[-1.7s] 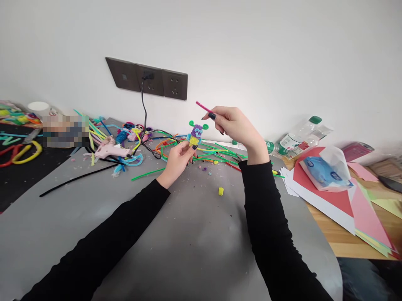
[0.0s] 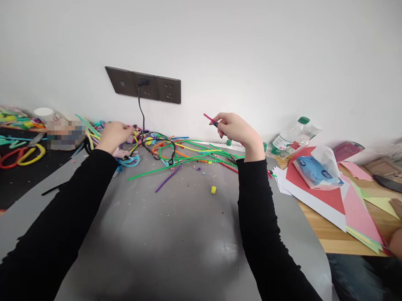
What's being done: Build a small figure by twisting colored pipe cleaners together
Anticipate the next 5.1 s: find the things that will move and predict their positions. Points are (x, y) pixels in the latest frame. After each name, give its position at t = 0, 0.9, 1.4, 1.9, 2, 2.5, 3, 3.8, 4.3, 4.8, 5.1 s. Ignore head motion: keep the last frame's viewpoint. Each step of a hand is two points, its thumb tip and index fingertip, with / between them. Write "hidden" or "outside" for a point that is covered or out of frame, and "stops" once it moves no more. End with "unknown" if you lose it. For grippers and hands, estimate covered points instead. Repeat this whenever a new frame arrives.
magenta pipe cleaner: (213, 120) (229, 164) (229, 166) (230, 168) (231, 168) (229, 168) (227, 167) (189, 138) (218, 157) (213, 158) (212, 162)
left hand: (136, 129)/(131, 132) (189, 155)/(194, 154) (191, 156)/(195, 159) (191, 157)/(194, 162) (192, 158)/(194, 163) (194, 157)/(195, 162) (197, 154)/(194, 159) (158, 129)/(160, 139) (199, 156)/(195, 161) (193, 154)/(192, 158) (194, 155)/(193, 160)
right hand: (220, 126)/(210, 127) (203, 156)/(197, 154) (200, 158)/(197, 158) (200, 157)/(197, 157) (200, 157)/(197, 157) (200, 157)/(196, 157) (200, 158)/(196, 157) (213, 150)/(208, 152) (209, 147)/(205, 158) (198, 156)/(199, 157) (197, 157)/(198, 159)

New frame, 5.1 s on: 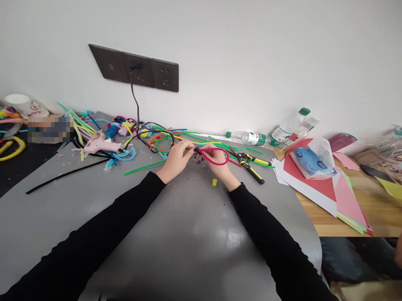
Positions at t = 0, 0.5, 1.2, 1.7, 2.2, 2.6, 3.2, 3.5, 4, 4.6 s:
magenta pipe cleaner: (214, 155) (213, 153) (211, 151) (213, 153) (211, 149) stops
left hand: (195, 148)/(193, 152) (198, 147)/(192, 153) (197, 154)/(193, 159) (202, 160)/(199, 164) (198, 155)/(198, 155) (201, 157)/(198, 158) (196, 153)/(195, 162) (189, 146)/(189, 156) (199, 151)/(193, 158) (197, 152)/(199, 160)
right hand: (198, 149)/(199, 151) (198, 151)/(199, 149) (223, 135)/(217, 146) (226, 134)/(223, 145) (226, 133)/(221, 146) (223, 134)/(219, 144) (225, 133)/(221, 143) (223, 136)/(228, 145) (226, 135)/(227, 140) (225, 136)/(228, 145)

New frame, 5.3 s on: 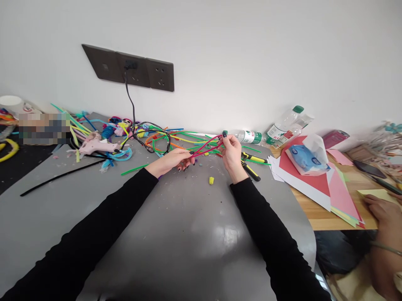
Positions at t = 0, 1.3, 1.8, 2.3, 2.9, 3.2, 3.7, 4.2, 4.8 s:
magenta pipe cleaner: (207, 146) (194, 149) (195, 150) (195, 150) (196, 141) (198, 132) (203, 136) (208, 140) (210, 141)
left hand: (195, 156)/(192, 165) (190, 148)/(188, 157) (193, 146)/(189, 156) (193, 149)/(188, 156) (183, 137)/(179, 144) (183, 136)/(179, 144) (188, 139)/(182, 146) (193, 144)/(187, 150) (197, 149)/(191, 155)
right hand: (222, 133)/(224, 141) (196, 152)/(191, 151) (196, 151)/(191, 153) (196, 151)/(193, 152) (210, 138)/(210, 139) (216, 136)/(216, 141) (220, 134)/(220, 138) (224, 134)/(223, 136) (226, 133)/(226, 133)

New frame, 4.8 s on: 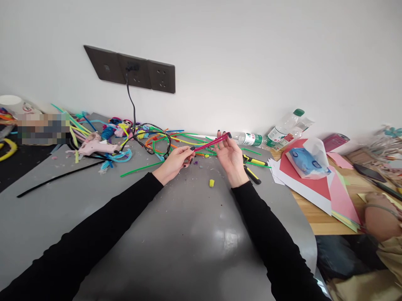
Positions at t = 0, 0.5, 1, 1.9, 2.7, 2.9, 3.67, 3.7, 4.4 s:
right hand: (227, 135)/(227, 135) (227, 136)/(228, 136) (228, 134)/(231, 132) (232, 131)/(225, 131) (234, 130)/(229, 136) (234, 131)/(230, 136) (230, 132)/(225, 133) (229, 132)/(224, 133) (210, 141)/(209, 142)

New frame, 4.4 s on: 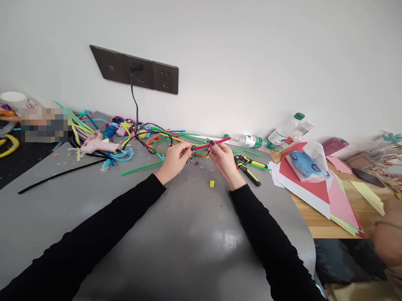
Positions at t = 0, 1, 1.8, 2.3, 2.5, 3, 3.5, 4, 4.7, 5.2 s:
magenta pipe cleaner: (211, 144) (200, 147) (196, 148) (200, 150) (202, 155) (203, 158) (200, 164) (201, 163) stops
left hand: (195, 149)/(192, 155) (186, 138)/(181, 140) (187, 145)/(189, 144) (194, 154)/(197, 155) (199, 158)/(201, 159) (194, 146)/(196, 148) (200, 154)/(201, 152) (200, 154)/(196, 153) (200, 154)/(195, 153) (196, 157)/(194, 158)
right hand: (211, 142)/(210, 143) (204, 149)/(205, 148) (205, 151)/(199, 153) (205, 150)/(202, 152) (205, 149)/(202, 152) (202, 148)/(199, 150) (197, 153)/(201, 160) (197, 152)/(197, 162) (196, 155)/(197, 163) (196, 157)/(200, 164)

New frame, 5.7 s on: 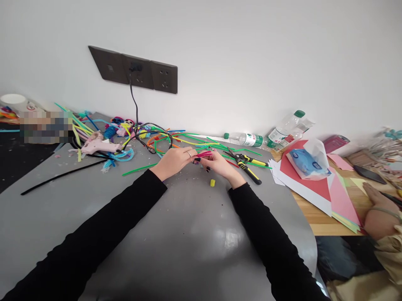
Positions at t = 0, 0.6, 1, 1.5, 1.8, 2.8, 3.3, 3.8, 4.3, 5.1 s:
left hand: (195, 156)/(194, 158) (194, 154)/(191, 160) (202, 161)/(198, 166) (202, 161)/(198, 168) (199, 149)/(199, 161) (202, 151)/(196, 162) (201, 151)/(196, 163) (193, 153)/(193, 157) (194, 151)/(190, 159) (194, 149)/(189, 160)
right hand: (196, 160)/(195, 162) (205, 148)/(204, 147) (204, 150)/(204, 149) (203, 149)/(204, 149) (202, 148)/(205, 149) (203, 150)/(206, 145) (202, 149)/(202, 150) (207, 146)/(207, 148) stops

